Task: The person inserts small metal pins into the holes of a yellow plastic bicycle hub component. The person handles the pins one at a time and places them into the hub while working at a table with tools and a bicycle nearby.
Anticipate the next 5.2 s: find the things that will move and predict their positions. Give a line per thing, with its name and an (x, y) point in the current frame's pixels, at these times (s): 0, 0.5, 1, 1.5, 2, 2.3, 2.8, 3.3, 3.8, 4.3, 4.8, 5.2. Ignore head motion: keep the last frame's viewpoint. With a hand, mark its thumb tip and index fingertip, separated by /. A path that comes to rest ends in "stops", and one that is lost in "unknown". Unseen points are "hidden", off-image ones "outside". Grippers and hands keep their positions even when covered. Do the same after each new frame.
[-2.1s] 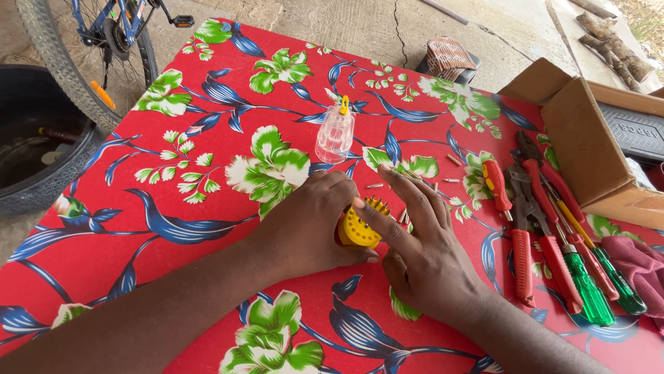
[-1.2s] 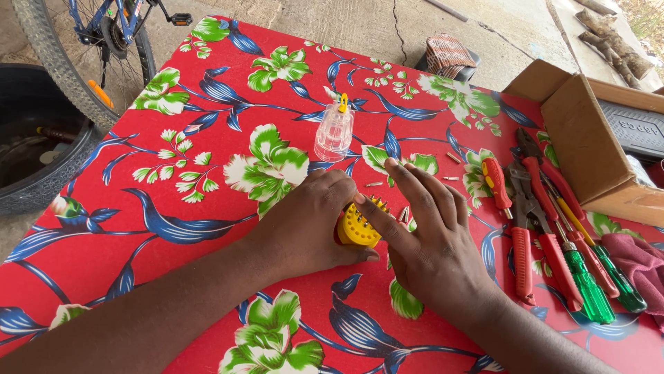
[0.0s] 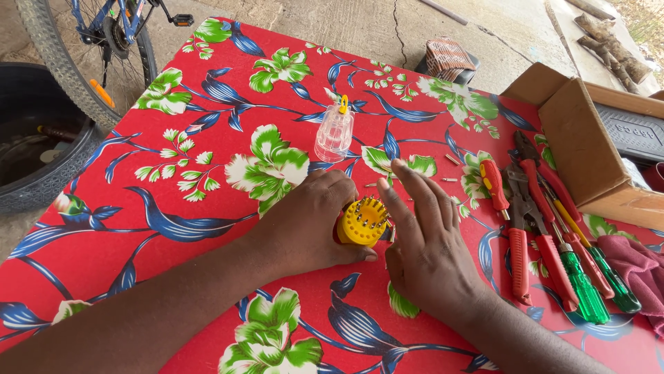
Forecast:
yellow plastic pin holder: (362, 222) (360, 222) (361, 222) (360, 222) (358, 224) (360, 224) (357, 207) (355, 212) (361, 220) stops
small metal pin: hidden hidden hidden hidden hidden hidden (403, 213) (399, 220) (386, 219) (384, 223) (376, 233) hidden
left hand: (369, 261)/(346, 208) (368, 257)/(348, 204) (366, 256)/(348, 203) (365, 255)/(347, 205) (365, 255)/(348, 204) (368, 258)/(351, 202) (362, 241)/(346, 182) (358, 250)/(342, 196) (369, 262)/(346, 202) stops
right hand: (401, 248)/(382, 183) (398, 254)/(370, 185) (391, 258)/(372, 186) (393, 259)/(369, 187) (393, 258)/(359, 190) (401, 246)/(367, 198) (429, 209)/(430, 197) (412, 234)/(415, 218) (395, 231)/(401, 217) (396, 241)/(397, 225) (387, 246)/(390, 231) (394, 248)/(389, 231)

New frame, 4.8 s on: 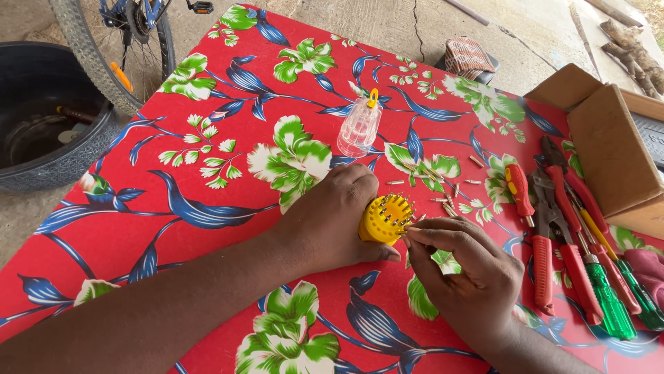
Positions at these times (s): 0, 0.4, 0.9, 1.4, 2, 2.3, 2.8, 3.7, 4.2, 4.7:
left hand: (388, 260)/(368, 197) (389, 261)/(367, 198) (391, 274)/(370, 193) (387, 268)/(367, 199) (389, 267)/(368, 202) (389, 267)/(368, 201) (389, 267)/(368, 200) (376, 259)/(369, 200) stops
right hand: (412, 243)/(418, 229) (419, 246)/(416, 229) (420, 247)/(425, 230) (414, 250)/(418, 230) (429, 236)/(430, 227) (419, 239)/(423, 226) (420, 239)/(424, 227) (435, 216)/(444, 212) (415, 225)/(439, 224) (418, 229)/(455, 235)

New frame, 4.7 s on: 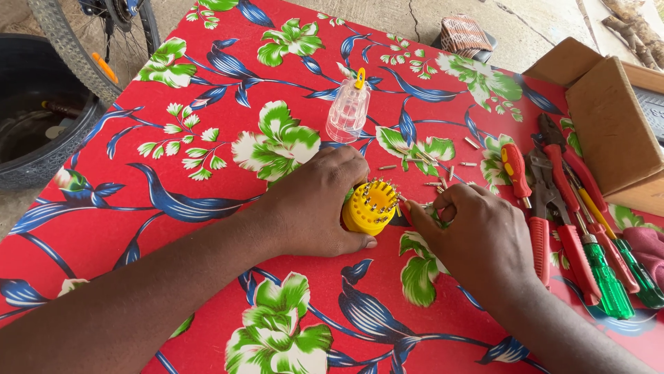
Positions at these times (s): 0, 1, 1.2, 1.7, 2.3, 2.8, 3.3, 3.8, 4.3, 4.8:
small metal pin: hidden hidden (421, 217) (413, 214) (390, 215) hidden hidden hidden hidden hidden
right hand: (409, 216)/(448, 221) (438, 229)/(428, 203) (432, 225)/(425, 215) (420, 229)/(419, 213) (406, 220)/(412, 207) (418, 219)/(415, 207) (405, 215)/(407, 200) (403, 239)/(410, 215) (410, 223)/(416, 212) (422, 210)/(421, 204)

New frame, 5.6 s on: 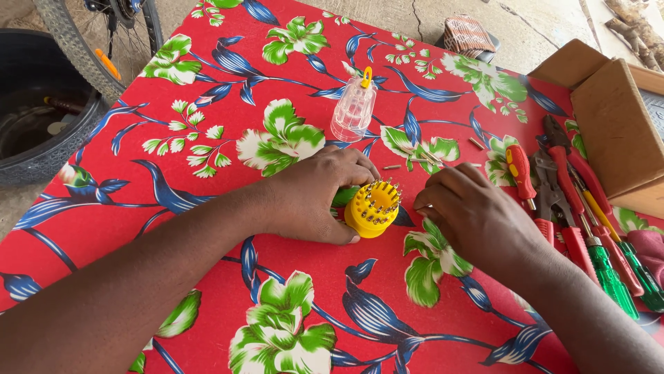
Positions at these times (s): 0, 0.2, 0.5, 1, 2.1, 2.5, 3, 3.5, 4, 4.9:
yellow plastic pin holder: (372, 209) (372, 208) (370, 205) (374, 208) (360, 202) (364, 204) (371, 207) stops
small metal pin: (425, 206) (426, 211) (403, 206) (392, 219) hidden hidden hidden hidden hidden hidden
left hand: (351, 241)/(374, 193) (352, 241)/(375, 191) (368, 246)/(374, 190) (371, 247)/(374, 186) (356, 235)/(374, 186) (361, 234)/(372, 186) (370, 239)/(376, 189) stops
right hand: (431, 221)/(423, 209) (424, 226)/(426, 212) (420, 217)/(417, 210) (407, 225)/(411, 210) (409, 214)/(411, 205) (415, 216)/(412, 210) (407, 218)/(409, 209) (441, 216)/(435, 197) (421, 226)/(413, 209) (415, 205)/(411, 155)

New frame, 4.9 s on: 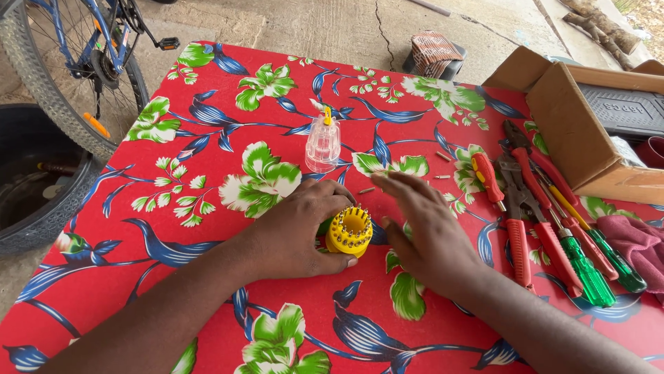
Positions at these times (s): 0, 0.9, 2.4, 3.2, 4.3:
small metal pin: (366, 190) (384, 228) hidden hidden hidden
left hand: (352, 265)/(352, 213) (352, 271)/(347, 210) (344, 271)/(365, 217) stops
right hand: (388, 225)/(377, 178) (399, 240)/(393, 227) (415, 199)/(409, 171) (382, 230)/(378, 210) (393, 225)/(388, 213)

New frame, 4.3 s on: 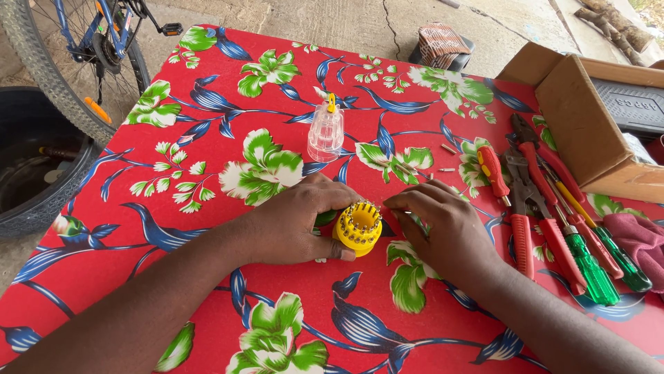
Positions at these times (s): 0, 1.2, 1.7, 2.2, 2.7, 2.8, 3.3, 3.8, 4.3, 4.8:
yellow plastic pin holder: (358, 229) (359, 228) (358, 228) (357, 228) (358, 228) (357, 227) (357, 211) (357, 210) (360, 214) (360, 218)
small metal pin: hidden (386, 220) (384, 229) (376, 236) hidden hidden hidden hidden hidden hidden
small metal pin: hidden hidden hidden (423, 203) (423, 203) (423, 203) (423, 203) (423, 207) (386, 220) (372, 228)
left hand: (346, 264)/(365, 209) (350, 266)/(368, 210) (351, 263)/(365, 211) (350, 264)/(364, 211) (348, 263)/(362, 211) (346, 259)/(367, 206) (341, 239)/(354, 178) (345, 246)/(352, 178) (360, 249)/(353, 195) (360, 252)/(358, 201)
right hand: (396, 219)/(392, 206) (403, 242)/(394, 223) (400, 232)/(397, 221) (390, 239)/(395, 227) (449, 186)/(450, 183) (459, 169)/(457, 157) (443, 199)/(435, 188) (428, 215)/(426, 195) (401, 226)/(402, 214) (392, 231)/(391, 219)

